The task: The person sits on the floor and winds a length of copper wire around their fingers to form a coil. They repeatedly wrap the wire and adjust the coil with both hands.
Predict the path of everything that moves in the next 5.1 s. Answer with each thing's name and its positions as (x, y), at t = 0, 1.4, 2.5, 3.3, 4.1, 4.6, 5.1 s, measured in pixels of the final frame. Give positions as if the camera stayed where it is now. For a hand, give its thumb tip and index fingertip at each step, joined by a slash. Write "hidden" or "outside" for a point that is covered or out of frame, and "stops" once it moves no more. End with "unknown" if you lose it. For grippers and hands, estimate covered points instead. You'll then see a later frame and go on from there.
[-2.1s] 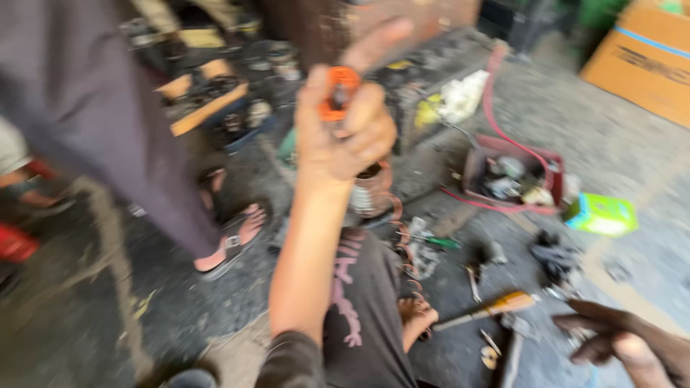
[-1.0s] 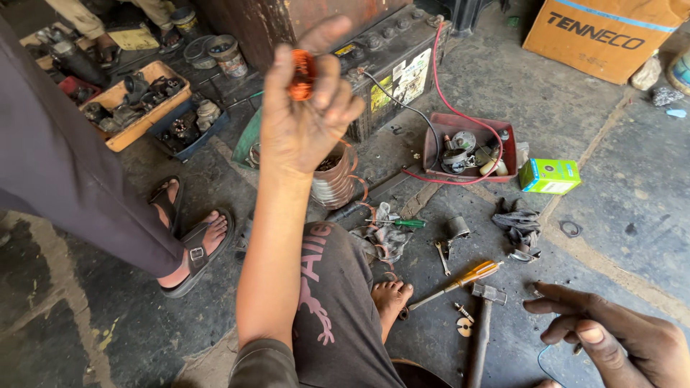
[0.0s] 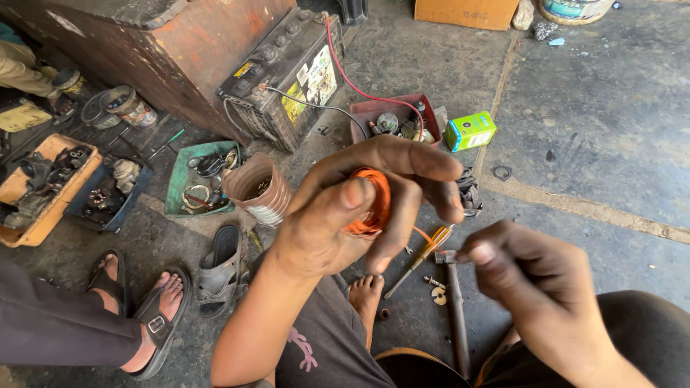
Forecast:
copper wire coil: (368, 202) (445, 150) (536, 303) (457, 175) (486, 169) (504, 165) (519, 186)
left hand: (360, 181)/(447, 173) (464, 164)/(501, 129) (555, 345)/(581, 246) (451, 135)/(460, 162) (515, 126)/(499, 152) (531, 167)/(509, 164) (537, 183)/(527, 206)
right hand: (479, 252)/(464, 259) (506, 324)/(492, 281) (588, 272)/(585, 250) (460, 244)/(479, 166) (482, 243)/(470, 220) (515, 261)/(497, 225) (545, 229)/(545, 201)

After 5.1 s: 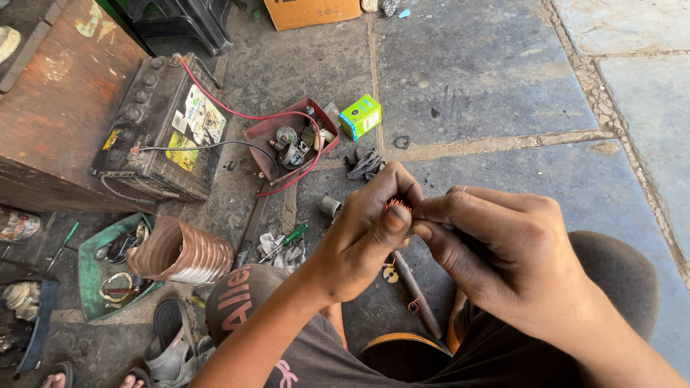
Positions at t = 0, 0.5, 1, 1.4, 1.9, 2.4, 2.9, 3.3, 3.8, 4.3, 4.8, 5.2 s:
copper wire coil: (396, 207) (397, 235) (395, 227) (408, 198) (432, 177) (431, 177) (443, 184) (455, 227) (416, 233) (403, 194) (411, 203) (417, 211)
left hand: (396, 214)/(414, 213) (384, 205)/(438, 160) (366, 169)/(450, 152) (434, 212)/(409, 209) (435, 181)/(434, 182) (429, 178)/(432, 169) (450, 215)/(458, 158) (474, 279)/(462, 178) (404, 225)/(421, 194) (395, 179)/(404, 183) (414, 187)/(400, 196) (415, 179)/(410, 203)
right hand: (429, 234)/(421, 211) (422, 220)/(430, 212) (408, 212)/(411, 214) (431, 198)/(435, 191) (466, 179)/(467, 167) (469, 199)/(468, 194) (462, 189)/(461, 190) (458, 211)/(465, 223) (445, 210)/(466, 236) (412, 188)/(401, 202) (406, 228)/(400, 224) (421, 233)/(412, 225)

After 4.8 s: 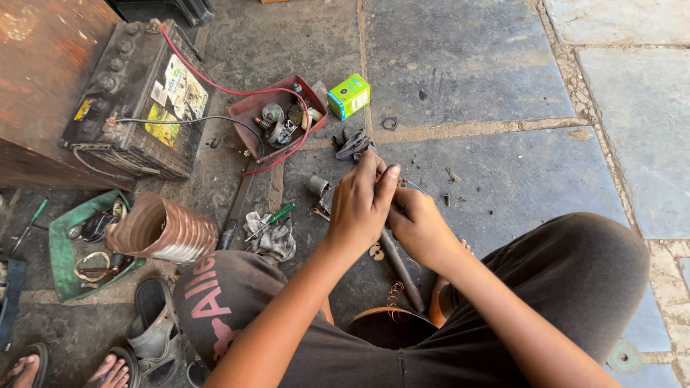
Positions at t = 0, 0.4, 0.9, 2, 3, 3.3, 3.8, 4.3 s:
copper wire coil: (390, 182) (396, 190) (403, 199) (363, 203) (372, 199) (369, 199) (363, 199) (388, 180)
left hand: (394, 167)/(381, 176) (395, 160)/(390, 183) (404, 171)/(397, 201) (356, 141)/(430, 138) (401, 188)/(401, 201) (369, 160)/(393, 180) (323, 158)/(355, 182) (392, 176)/(394, 158)
right hand: (386, 207)/(380, 204) (400, 211)/(391, 203) (415, 189)/(414, 186) (406, 207)/(398, 177) (378, 232)/(381, 197) (380, 229)/(386, 194) (385, 242)/(377, 190) (392, 239)/(388, 228)

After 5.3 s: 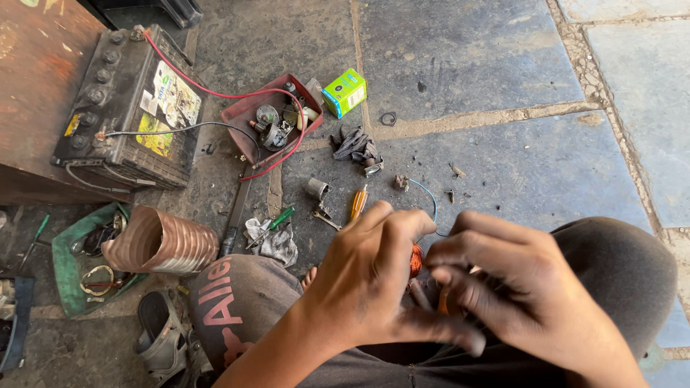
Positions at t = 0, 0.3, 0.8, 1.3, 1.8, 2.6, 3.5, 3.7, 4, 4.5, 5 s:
copper wire coil: (414, 260) (420, 271) (407, 253) (406, 249) (367, 212) hidden (411, 181) (399, 207) hidden hidden hidden
left hand: (471, 346)/(424, 226) (467, 282)/(447, 231) (441, 245)/(438, 182) (441, 258)/(450, 189) (377, 220)/(401, 173) (465, 271)/(419, 175) (399, 131)/(423, 155) (382, 158)/(408, 183) (396, 161)/(402, 157) (396, 153)/(395, 164) (367, 152)/(408, 152)
right hand: (445, 283)/(441, 269) (438, 253)/(456, 241) (437, 238)/(443, 227) (433, 235)/(432, 242) (394, 269)/(403, 274) (448, 229)/(440, 227) (405, 171)/(408, 167) (387, 188)/(393, 186) (386, 182)/(387, 186) (388, 177)/(395, 179) (392, 185)/(396, 179)

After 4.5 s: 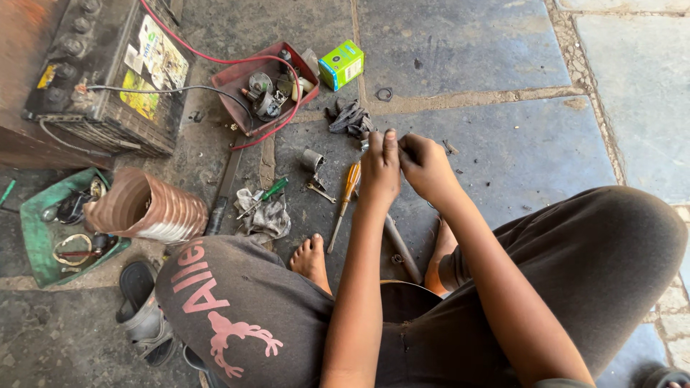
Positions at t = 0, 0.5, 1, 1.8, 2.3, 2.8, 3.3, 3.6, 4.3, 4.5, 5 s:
copper wire coil: hidden hidden hidden (414, 143) (430, 161) (440, 162) (425, 151) (410, 142) (438, 174) (442, 182) (435, 194)
left hand: (395, 114)/(391, 128) (368, 110)/(406, 116) (348, 106)/(384, 107) (410, 130)/(418, 125) (416, 154)/(420, 139) (428, 157)/(437, 152) (422, 152)/(420, 148) (402, 143)/(397, 132) (435, 170)/(445, 160) (441, 182)/(446, 171) (440, 200)/(449, 190)
right hand: (385, 139)/(392, 142) (389, 147)/(393, 141) (369, 121)/(365, 108) (443, 141)/(436, 134) (444, 149)/(432, 142) (450, 158)/(444, 160) (438, 151)/(434, 146) (430, 147)/(429, 145) (446, 184)/(432, 183) (466, 174)/(446, 180) (463, 191)/(448, 194)

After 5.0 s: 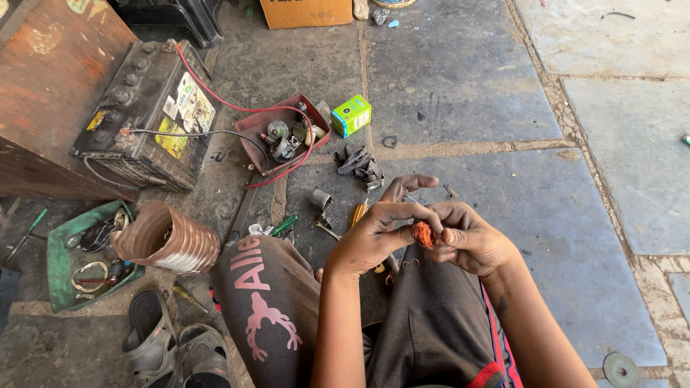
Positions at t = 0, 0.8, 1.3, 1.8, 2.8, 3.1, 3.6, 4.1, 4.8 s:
copper wire coil: (424, 234) (410, 189) (418, 207) (423, 215) (426, 198) (417, 196) (425, 187) (424, 188) (415, 195)
left hand: (427, 240)/(435, 230) (409, 186)/(410, 176) (410, 202)/(420, 194) (407, 203)/(409, 194) (427, 203)/(431, 197) (407, 191)/(410, 189) (409, 183)/(424, 176) (404, 185)/(417, 167) (406, 198)/(407, 179)
right hand: (449, 232)/(437, 234) (426, 221)/(422, 215) (442, 217)/(435, 211) (425, 189)/(429, 188) (436, 175)/(435, 184) (435, 193)/(435, 187) (442, 198)/(444, 183) (446, 202)/(445, 204) (453, 209)/(451, 207)

